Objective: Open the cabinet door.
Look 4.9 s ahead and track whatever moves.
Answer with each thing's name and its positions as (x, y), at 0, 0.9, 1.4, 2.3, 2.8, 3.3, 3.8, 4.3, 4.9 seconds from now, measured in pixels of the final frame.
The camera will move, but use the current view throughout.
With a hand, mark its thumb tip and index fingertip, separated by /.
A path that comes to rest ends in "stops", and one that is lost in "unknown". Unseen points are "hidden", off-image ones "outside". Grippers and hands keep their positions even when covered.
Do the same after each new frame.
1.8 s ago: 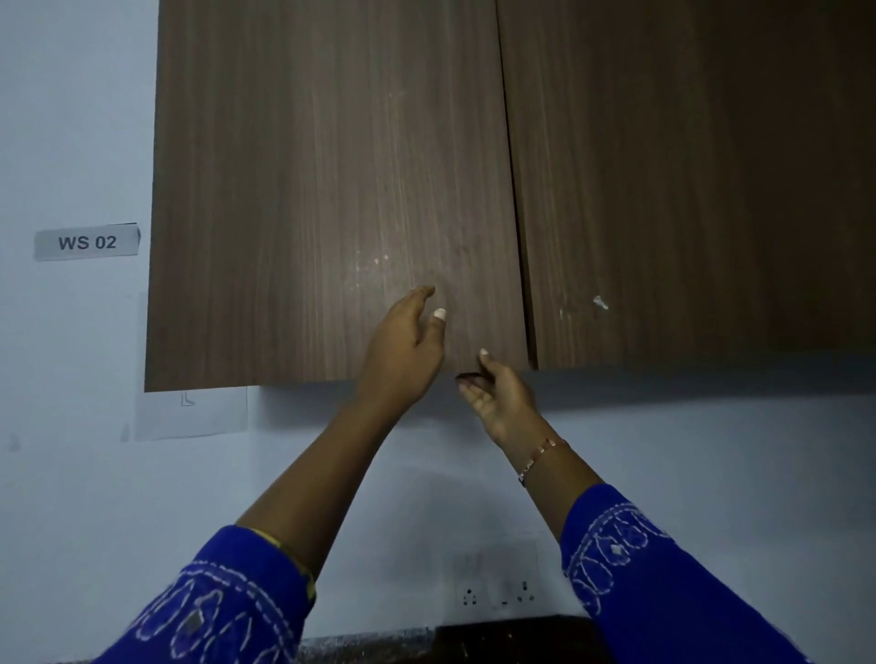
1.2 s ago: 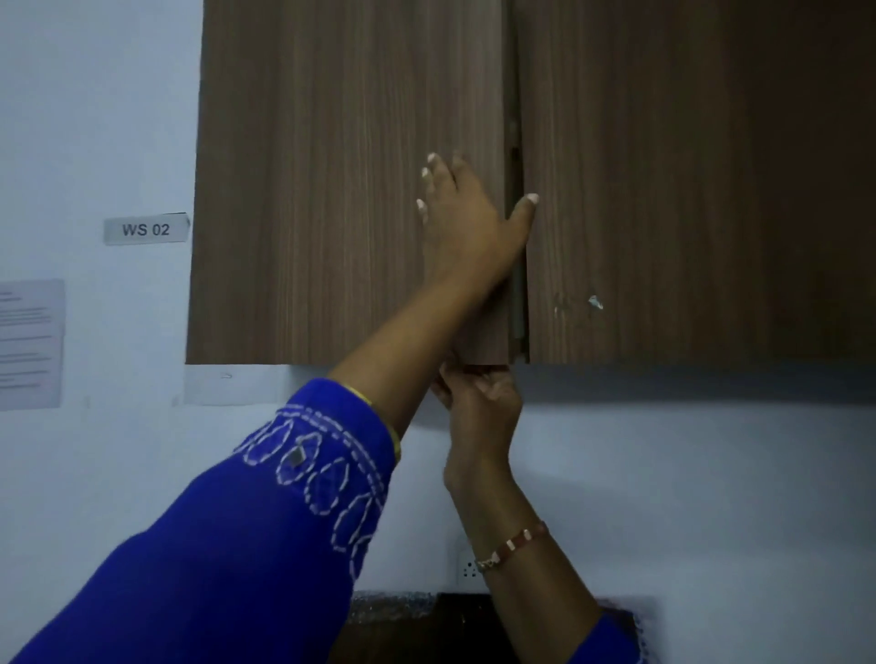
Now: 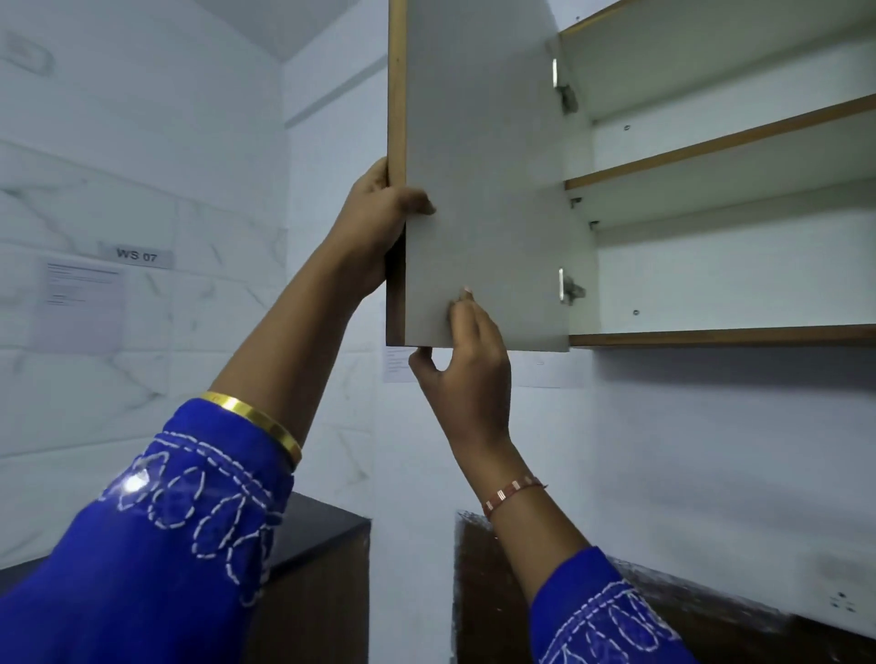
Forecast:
wooden cabinet door (left-hinged): (479, 175) (451, 195) stops
left hand: (431, 211)/(434, 172) (348, 245)/(338, 198) (774, 300)/(742, 249) outside outside outside unknown
right hand: (421, 361)/(444, 323) (420, 357)/(441, 342) (818, 385)/(815, 353) outside outside outside unknown

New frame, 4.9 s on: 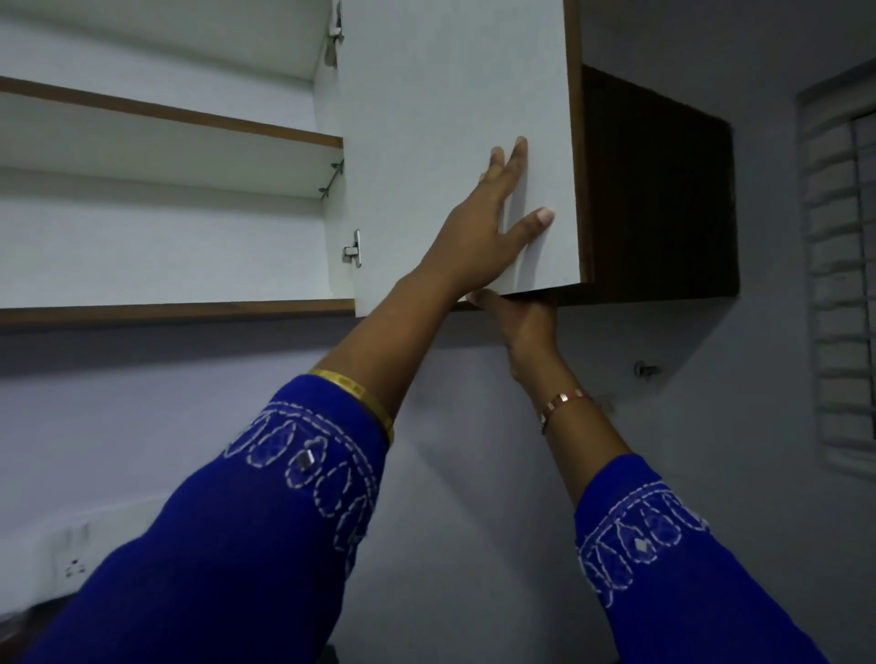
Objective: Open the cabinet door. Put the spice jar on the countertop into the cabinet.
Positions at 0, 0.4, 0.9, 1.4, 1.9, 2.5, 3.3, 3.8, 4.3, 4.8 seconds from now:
left hand: (546, 206)/(515, 134) (423, 286)/(422, 252) (70, 498)/(93, 452) outside outside unknown
right hand: (472, 285)/(505, 266) (449, 344)/(451, 334) (189, 476)/(203, 459) outside outside outside unknown

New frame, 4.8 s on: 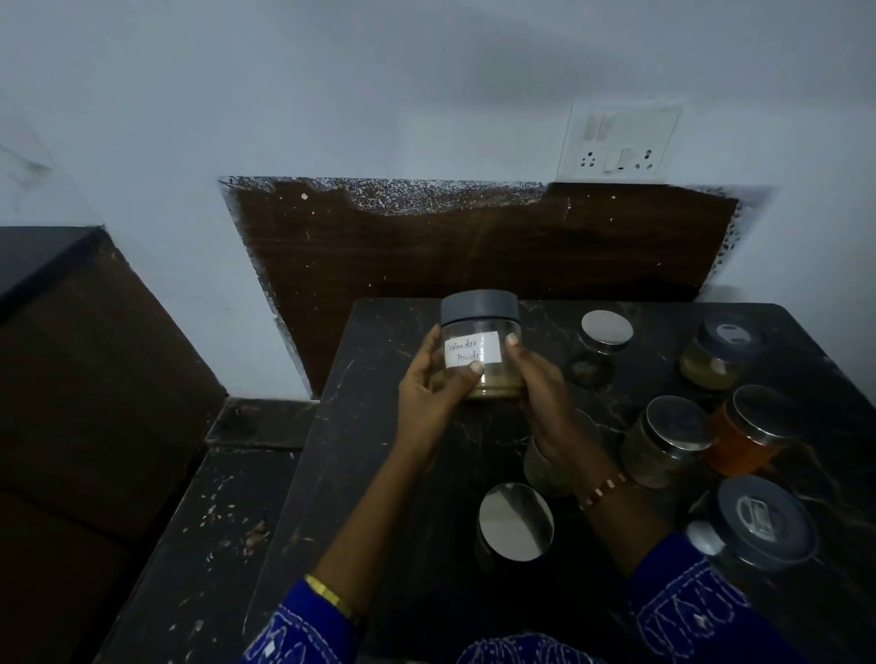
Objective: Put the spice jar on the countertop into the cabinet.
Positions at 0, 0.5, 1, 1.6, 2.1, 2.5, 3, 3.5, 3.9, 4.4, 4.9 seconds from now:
grey-lidded coriander powder jar: (482, 345) (498, 322) outside outside outside outside outside outside stops
steel-lidded cinnamon jar: (513, 531) (513, 531) (513, 531) (513, 531) (513, 531) (513, 531) (513, 531) (513, 531) (513, 531) (513, 531) (507, 511)
left hand: (471, 369)/(443, 328) (466, 346)/(458, 316) (436, 8)/outside outside outside outside outside outside (464, 94)/(475, 75) (486, 363)/(499, 349) (480, 457)/(497, 458)
right hand: (508, 339)/(490, 344) (537, 318)/(507, 317) outside outside outside outside outside outside (533, 104)/(546, 51) (533, 379)/(544, 334) (505, 562)/(495, 457)

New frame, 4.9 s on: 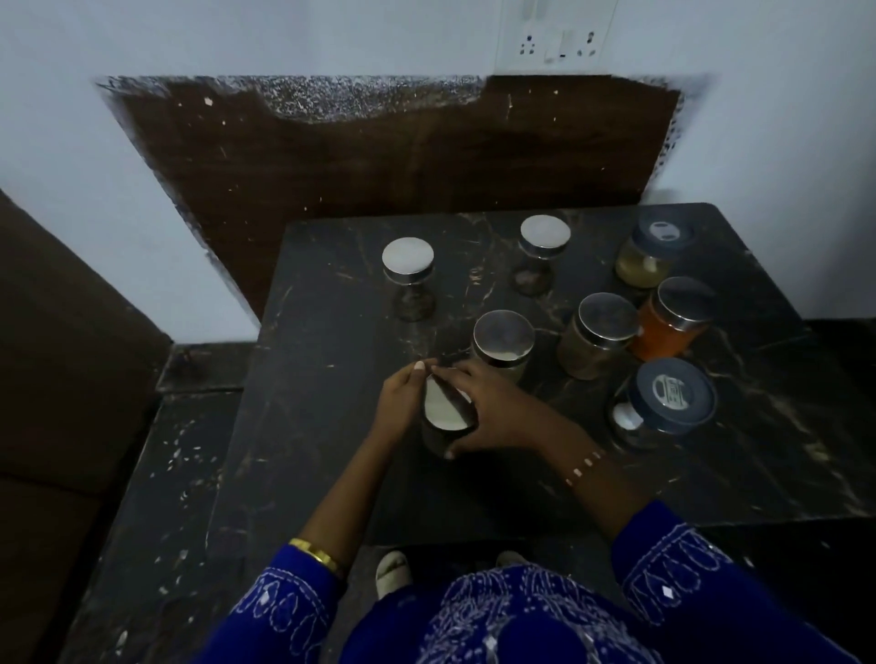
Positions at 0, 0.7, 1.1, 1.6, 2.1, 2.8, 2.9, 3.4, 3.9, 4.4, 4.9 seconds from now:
steel-lidded cinnamon jar: (449, 412) (436, 266) (436, 174) (475, 68) outside outside outside outside outside outside outside
left hand: (420, 365)/(438, 365) (384, 256)/(430, 261) (378, 170)/(407, 175) (437, 97)/(443, 74) outside unknown
right hand: (445, 454)/(434, 364) (441, 209)/(449, 175) (454, 174)/(473, 163) (530, 81)/(501, 78) outside unknown

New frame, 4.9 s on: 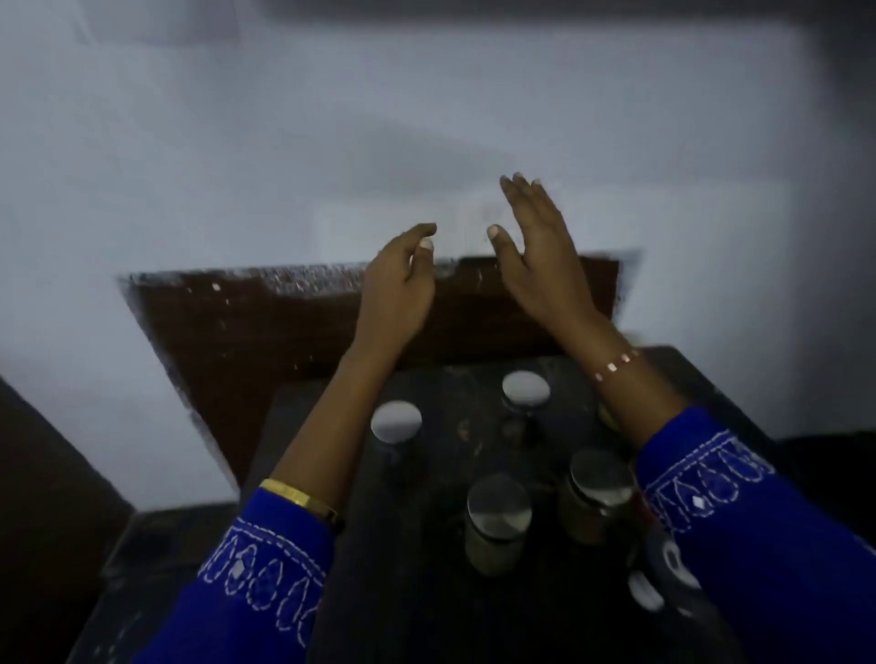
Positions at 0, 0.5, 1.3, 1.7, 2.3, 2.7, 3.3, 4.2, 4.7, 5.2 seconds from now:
steel-lidded fennel jar: (497, 523) (496, 534) (559, 480) (584, 462) (554, 416) (517, 336) outside outside outside outside
left hand: (426, 239)/(433, 224) (463, 486)/(471, 473) (494, 470)/(522, 480) (546, 464)/(562, 471) (513, 443)/(515, 422) (483, 363)/(483, 344) outside outside outside outside
right hand: (494, 226)/(505, 179) (489, 514)/(513, 463) (584, 447)/(546, 445) (601, 417)/(587, 417) (566, 390)/(544, 396) (522, 334)/(506, 335) outside outside outside outside

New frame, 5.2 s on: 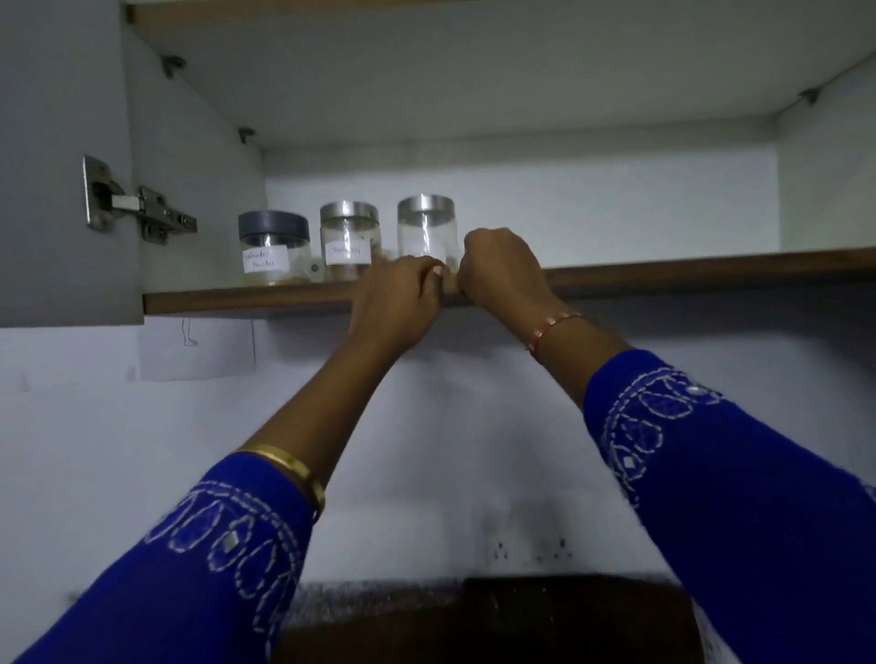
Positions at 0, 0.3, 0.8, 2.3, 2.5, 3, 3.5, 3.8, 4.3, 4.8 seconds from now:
steel-lidded cinnamon jar: outside outside outside outside outside outside outside outside (737, 251) (570, 184)
left hand: (434, 261)/(440, 273) (453, 416)/(462, 381) outside outside outside outside outside outside (567, 277)/(551, 249) (524, 207)/(510, 202)
right hand: (473, 255)/(478, 255) (545, 383)/(529, 344) outside outside outside outside outside outside (634, 293)/(630, 262) (535, 206)/(554, 203)

